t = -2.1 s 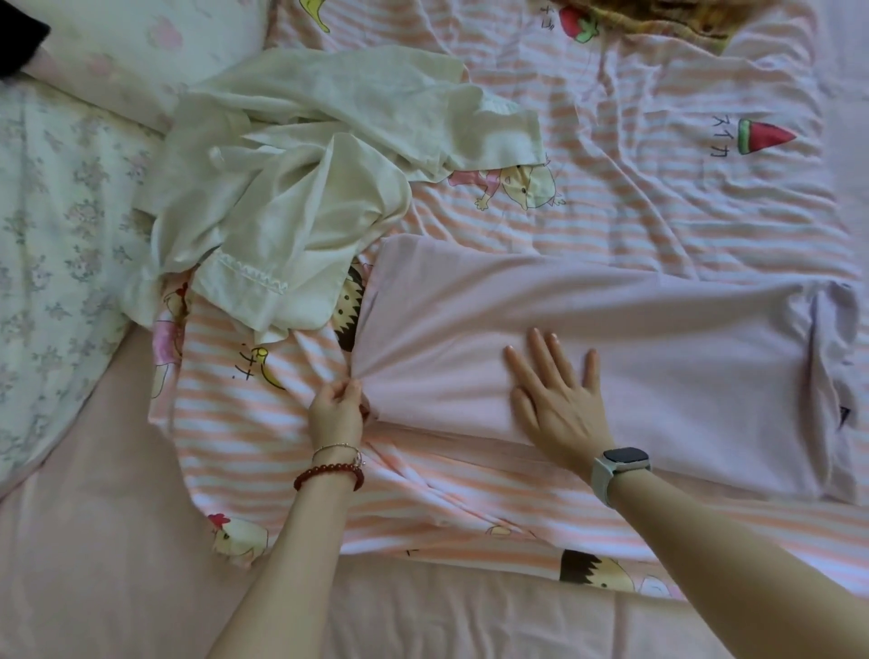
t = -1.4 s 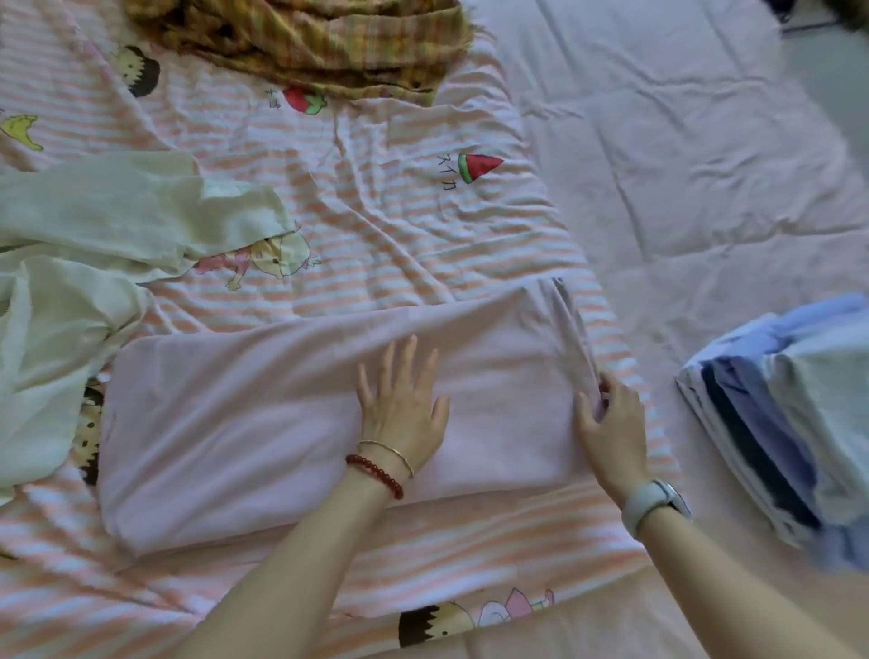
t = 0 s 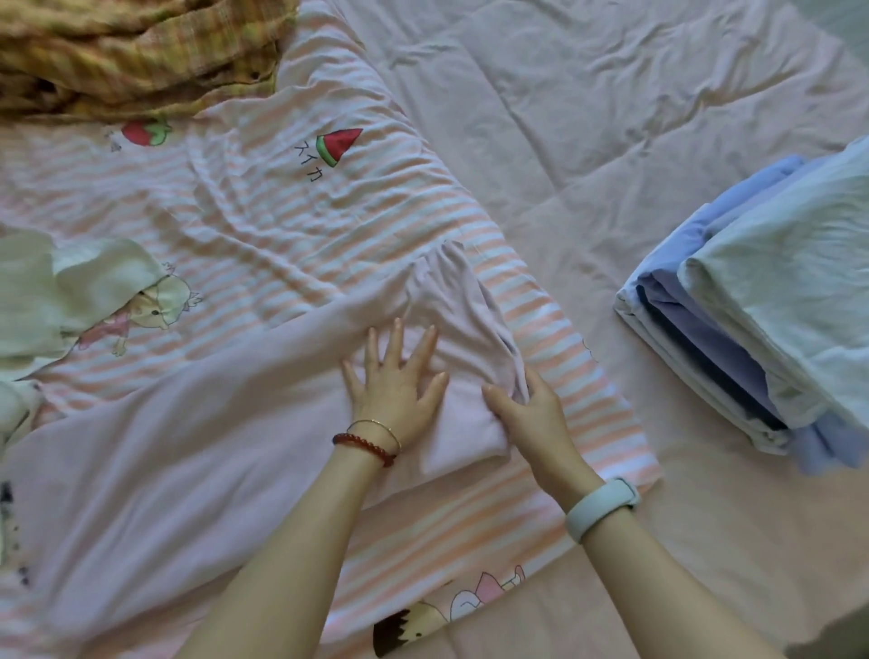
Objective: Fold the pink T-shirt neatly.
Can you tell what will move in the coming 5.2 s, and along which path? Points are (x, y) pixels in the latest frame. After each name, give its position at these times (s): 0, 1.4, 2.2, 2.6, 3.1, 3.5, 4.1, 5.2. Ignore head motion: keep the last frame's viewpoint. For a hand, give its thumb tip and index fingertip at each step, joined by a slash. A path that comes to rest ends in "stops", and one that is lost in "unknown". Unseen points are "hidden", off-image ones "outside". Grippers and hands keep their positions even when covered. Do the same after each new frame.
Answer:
pink T-shirt: (278, 435) (84, 565) (121, 533) (118, 541) outside outside outside outside
left hand: (440, 370)/(432, 322) (24, 560)/(23, 557) (61, 526)/(35, 513) (81, 530)/(54, 502) outside (490, 602)/(439, 537) (821, 338)/(733, 307) outside/(867, 218)
right hand: (483, 384)/(485, 370) (205, 489)/(188, 441) (244, 432)/(259, 389) (239, 463)/(250, 423) (398, 614)/(397, 545) outside/(848, 427) outside outside

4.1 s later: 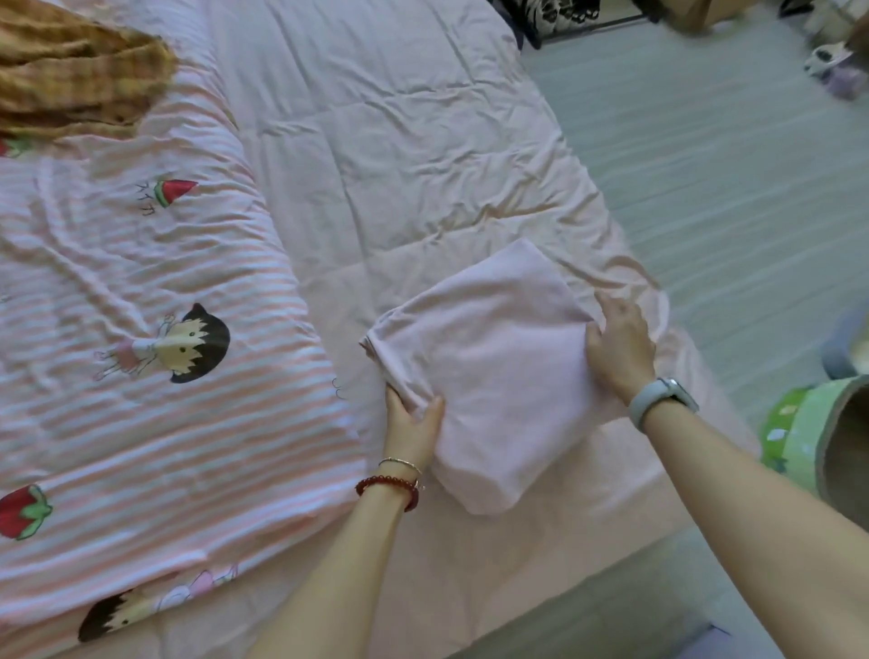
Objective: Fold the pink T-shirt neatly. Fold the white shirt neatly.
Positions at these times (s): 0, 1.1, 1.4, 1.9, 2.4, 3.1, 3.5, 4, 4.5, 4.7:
pink T-shirt: (500, 370) (518, 369) (513, 374) hidden hidden hidden hidden hidden hidden hidden
left hand: (440, 397)/(406, 368) (488, 381)/(477, 319) (234, 468)/(209, 417) outside outside outside outside outside outside outside
right hand: (592, 328)/(594, 296) (547, 347)/(553, 309) (369, 440)/(367, 400) outside outside outside outside (37, 559)/(60, 539) outside outside

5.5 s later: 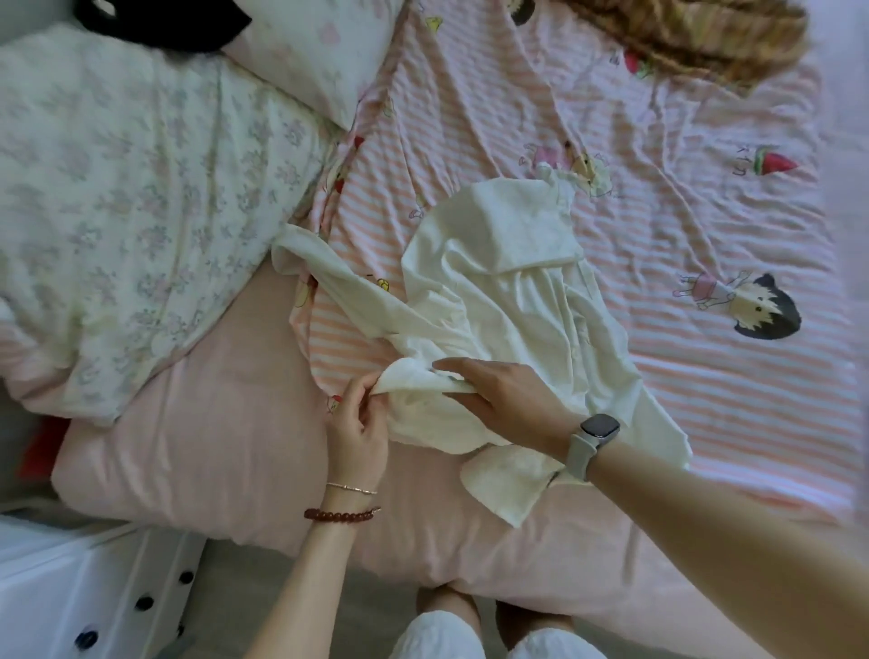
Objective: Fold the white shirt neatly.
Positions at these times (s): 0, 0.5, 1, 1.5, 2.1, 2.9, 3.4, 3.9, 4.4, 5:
white button-up shirt: (509, 333) (685, 103) hidden hidden outside (617, 294) (601, 293) (618, 298) (612, 299) (619, 299)

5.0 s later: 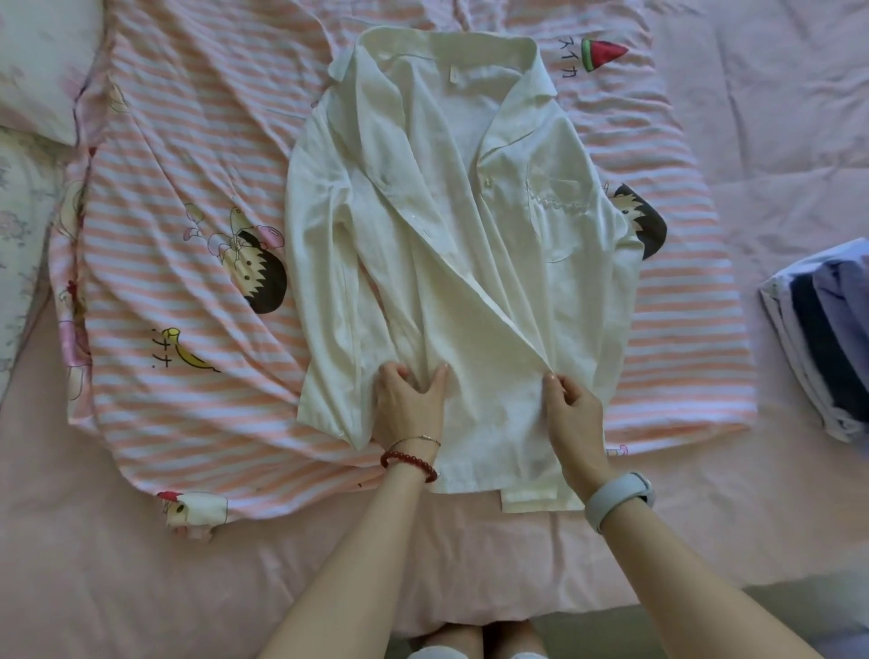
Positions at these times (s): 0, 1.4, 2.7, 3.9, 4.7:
white button-up shirt: (468, 265) (452, 289) (444, 300) (464, 289) (495, 297)
left hand: (443, 361)/(409, 372) (288, 465)/(284, 485) (235, 493)/(237, 506) (516, 376)/(486, 355) (505, 436)/(507, 435)
right hand: (549, 374)/(533, 397) (467, 467)/(462, 482) (466, 486)/(452, 491) (643, 380)/(640, 392) (642, 416)/(640, 377)

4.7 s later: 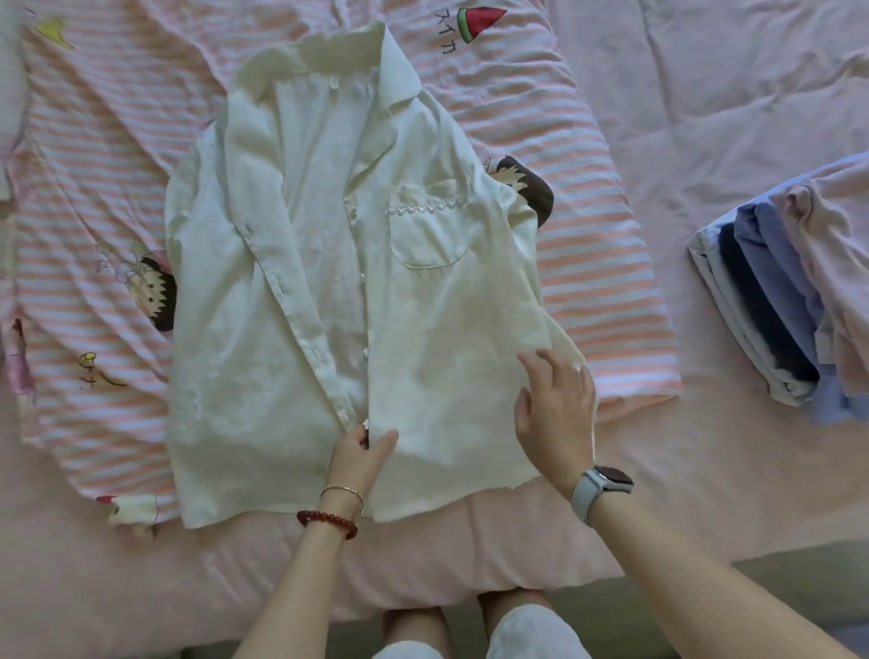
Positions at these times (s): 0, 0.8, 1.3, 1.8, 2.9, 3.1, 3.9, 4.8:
white button-up shirt: (367, 292) (346, 301) (350, 291) (357, 253) (356, 269) (355, 275) (357, 279) (369, 269)
left hand: (393, 427)/(395, 427) (292, 354)/(296, 350) (251, 172)/(222, 168) (299, 114)/(313, 84) (399, 186)/(405, 150) (391, 189)/(397, 153) (453, 184)/(480, 164) (518, 202)/(520, 202)
right hand: (531, 397)/(526, 357) (394, 321)/(387, 300) (365, 148)/(361, 142) (368, 125)/(360, 131) (519, 145)/(513, 134) (498, 191)/(495, 189) (523, 272)/(518, 278) (569, 250)/(568, 229)

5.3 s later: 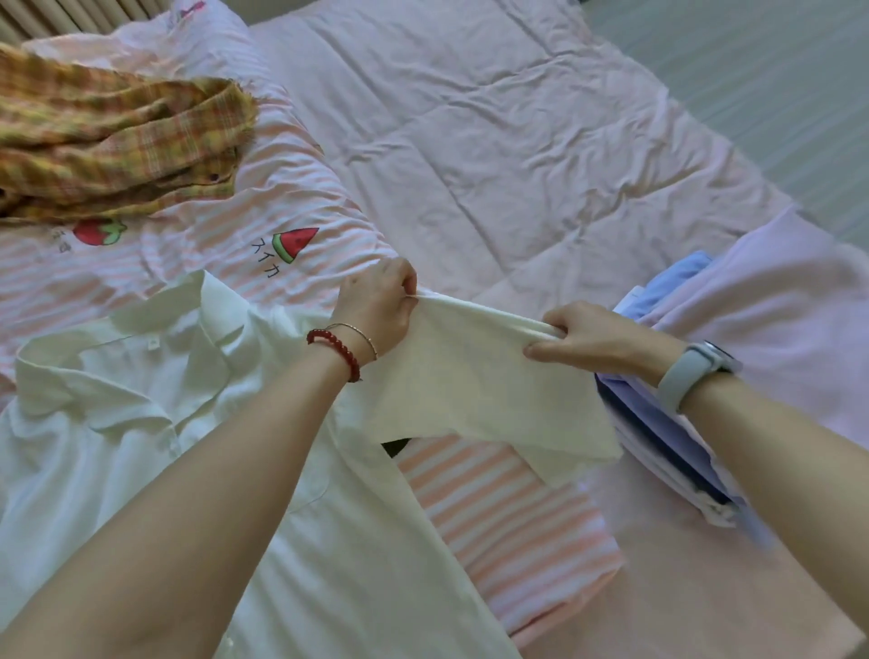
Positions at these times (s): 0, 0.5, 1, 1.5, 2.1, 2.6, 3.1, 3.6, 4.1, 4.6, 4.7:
white button-up shirt: (224, 530) (214, 548) (207, 592) (199, 576) (195, 544) (198, 559) (187, 598) (195, 612) (223, 584) (191, 608) (170, 621)
left hand: (407, 290)/(407, 283) (348, 357)/(357, 359) (282, 503)/(255, 540) (163, 516)/(169, 485) (271, 329)/(271, 336) (233, 443)/(215, 446) (150, 560)/(166, 537) outside outside outside outside
right hand: (528, 347)/(556, 350) (434, 372)/(439, 343) (371, 540)/(356, 497) (337, 492)/(329, 503) (346, 432)/(349, 403) (325, 504)/(331, 484) outside outside outside outside outside

